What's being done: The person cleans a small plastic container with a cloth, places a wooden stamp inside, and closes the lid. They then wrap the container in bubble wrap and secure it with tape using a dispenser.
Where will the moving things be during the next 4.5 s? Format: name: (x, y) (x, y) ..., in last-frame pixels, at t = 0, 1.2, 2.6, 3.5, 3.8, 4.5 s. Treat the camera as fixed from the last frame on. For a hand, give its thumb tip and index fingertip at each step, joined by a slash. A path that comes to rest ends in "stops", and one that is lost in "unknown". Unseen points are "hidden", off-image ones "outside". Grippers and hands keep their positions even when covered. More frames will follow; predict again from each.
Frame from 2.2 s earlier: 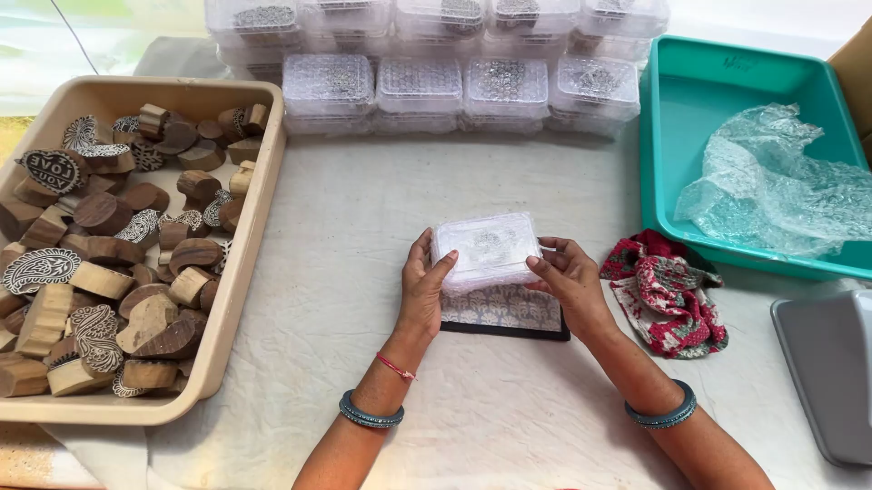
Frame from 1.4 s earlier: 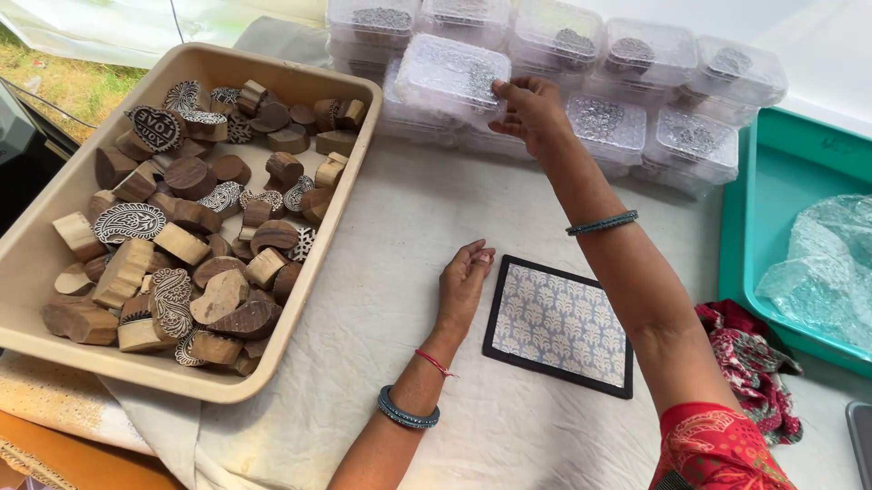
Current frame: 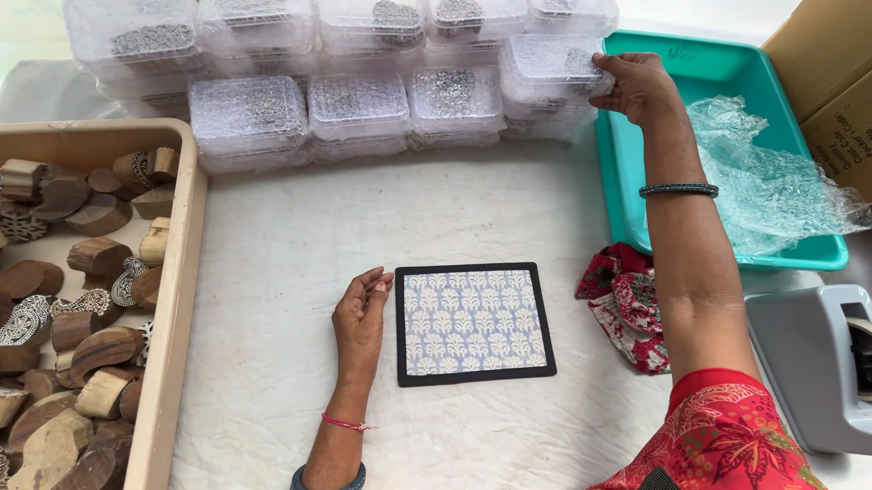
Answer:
bubble-wrapped plastic container with stamp: (556, 69) (574, 67) (553, 77) (561, 71) (550, 73) (545, 86)
left hand: (383, 282)/(385, 269) (380, 277)/(382, 264) (529, 99)/(507, 62) (506, 171)/(503, 117) (457, 281)/(457, 236) (426, 335)/(420, 297)
right hand: (596, 55)/(600, 64) (548, 66)/outside (582, 85)/(599, 56) (582, 134)/(609, 78) (584, 124)/(564, 65) (606, 190)/(608, 130)

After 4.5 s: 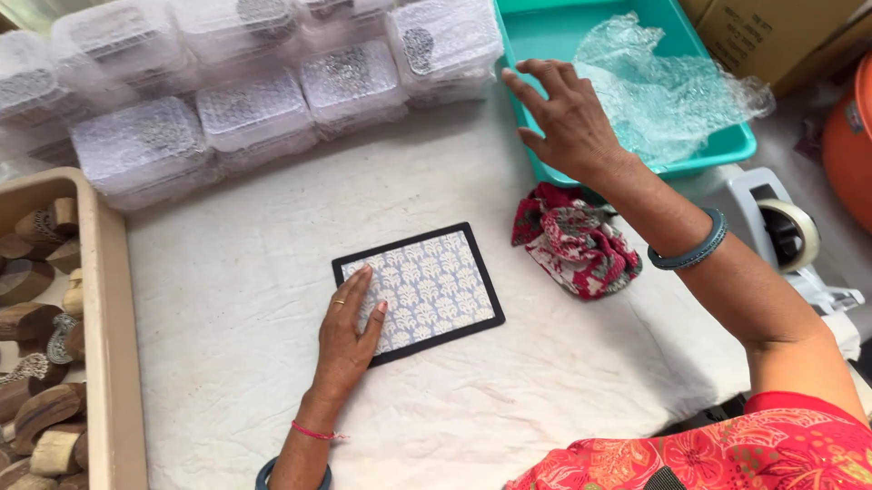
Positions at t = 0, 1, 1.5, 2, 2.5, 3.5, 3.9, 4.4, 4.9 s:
bubble-wrapped plastic container with stamp: (444, 39) (432, 36) (379, 32) (340, 51) (376, 48) (463, 110) stops
left hand: (385, 303)/(373, 269) (468, 167)/(467, 122) (469, 130)/(466, 93) (466, 132)/(462, 92) (455, 167)/(453, 133) (453, 154)/(426, 113) (451, 148)/(437, 112) (447, 153)/(421, 98) (359, 243)/(339, 216)
right hand: (526, 130)/(510, 71) (462, 79)/outside (409, 82)/outside (369, 92)/(334, 23) (414, 95)/(380, 7) (469, 89)/(458, 44) (457, 62)/(419, 25) (455, 80)/(416, 26) (473, 149)/(452, 121)

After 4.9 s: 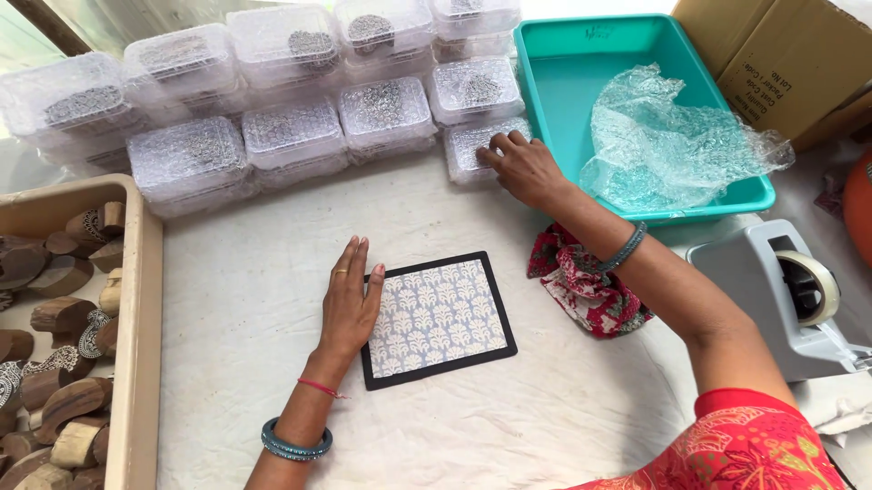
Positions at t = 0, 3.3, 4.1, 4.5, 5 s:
clear plastic container with hinged lid: hidden outside (421, 289) (424, 282) (412, 269)
red floral cloth: (589, 283) hidden (580, 274) (573, 278) (449, 282)

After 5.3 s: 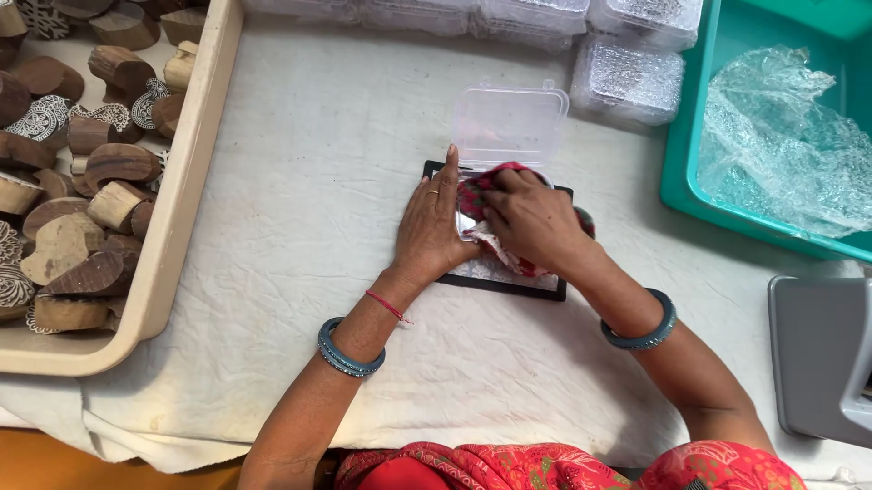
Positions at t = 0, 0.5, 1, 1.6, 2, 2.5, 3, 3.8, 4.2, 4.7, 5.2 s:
clear plastic container with hinged lid: (507, 184) (510, 185) (501, 207) (498, 208) (505, 189) (523, 189) (522, 197) (479, 143) (470, 132) (476, 139) (534, 200)
red floral cloth: (515, 218) (512, 237) (530, 168) (523, 171) (546, 229) (536, 248) (577, 244) (596, 197) (513, 211) (568, 172) (542, 231)
left hand: (489, 251)/(450, 148) (484, 247)/(469, 157) (493, 260)/(474, 171) (491, 262)/(465, 166) (489, 258)/(455, 153) (482, 256)/(483, 161) (493, 252)/(497, 173) (484, 216)/(434, 144) (476, 220)/(441, 155) (490, 231)/(456, 157) (506, 288)/(504, 179)
right hand: (488, 216)/(490, 203) (477, 231)/(472, 222) (486, 157)/(486, 142) (477, 148)/(476, 138) (530, 193)/(528, 182) (498, 268)/(481, 234) (542, 253)/(541, 237) (629, 195)/(644, 149) (486, 252)/(490, 205) (528, 207)/(523, 175) (601, 168)/(547, 159)

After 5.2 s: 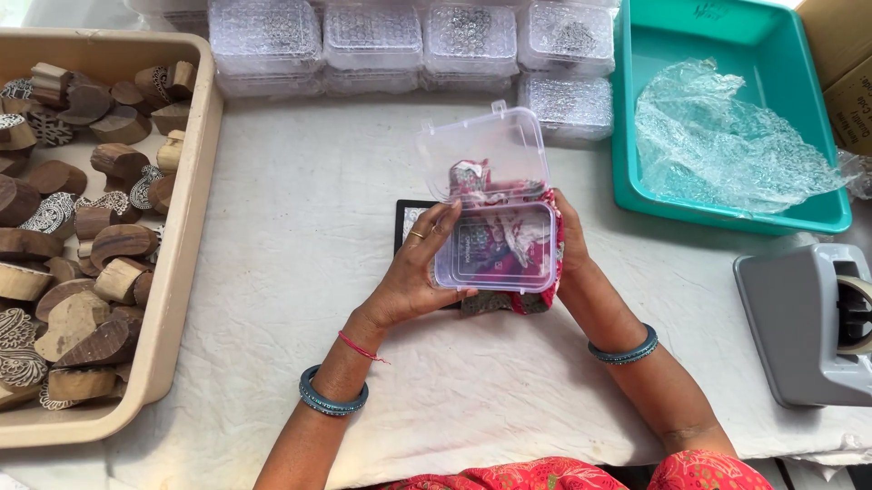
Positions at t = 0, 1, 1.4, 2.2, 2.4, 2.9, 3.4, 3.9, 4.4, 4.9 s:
clear plastic container with hinged lid: (493, 218) (472, 249) (474, 248) (458, 247) (464, 234) (458, 237) (462, 224) (459, 221) (477, 211) (471, 232)
red floral cloth: (507, 245) (522, 242) (541, 262) (456, 223) (518, 232) (437, 200) (556, 243) (522, 222) (534, 250) (523, 216)
left hand: (480, 301)/(462, 202) (405, 208)/(402, 208) (431, 234)/(445, 226) (423, 235)/(429, 221) (430, 235)/(438, 213) (421, 229)/(431, 212) (428, 235)/(426, 206) (430, 235)/(427, 204) (438, 233)/(445, 212) (434, 224)/(449, 215)
right hand: (548, 182)/(501, 180) (519, 244)/(513, 224) (561, 264)/(522, 227) (467, 256)/(438, 217) (511, 247)/(495, 205) (444, 227)/(422, 194) (565, 263)/(541, 238) (514, 220)/(507, 183) (527, 204)/(523, 193) (519, 175)/(506, 174)

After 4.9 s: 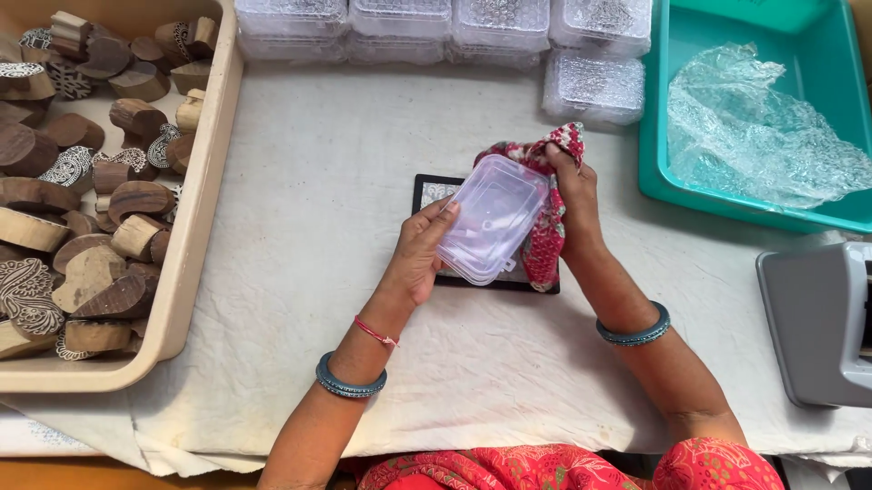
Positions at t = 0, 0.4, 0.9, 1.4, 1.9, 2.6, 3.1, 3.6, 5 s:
clear plastic container with hinged lid: (490, 218) (465, 199) (438, 183) (452, 174) (496, 235) (455, 215) (449, 205) (450, 218) (454, 194)
red floral cloth: (545, 204) (560, 165) (477, 243) (467, 255) (520, 161) (537, 219) (487, 213) (501, 213) (558, 202)
left hand: (454, 207)/(468, 200) (416, 192)/(438, 191) (394, 193)/(418, 187) (420, 197)/(442, 182) (457, 213)/(480, 207) (410, 190)/(421, 204) (411, 205)/(440, 201) (432, 208)/(459, 202) (420, 193)/(414, 172)
right hand: (544, 161)/(530, 160) (583, 155)/(597, 124) (483, 279)/(475, 249) (465, 286)/(447, 261) (547, 188)/(517, 172) (541, 225)/(532, 206) (476, 246)/(477, 203) (485, 234)/(489, 196) (569, 186)/(562, 179)

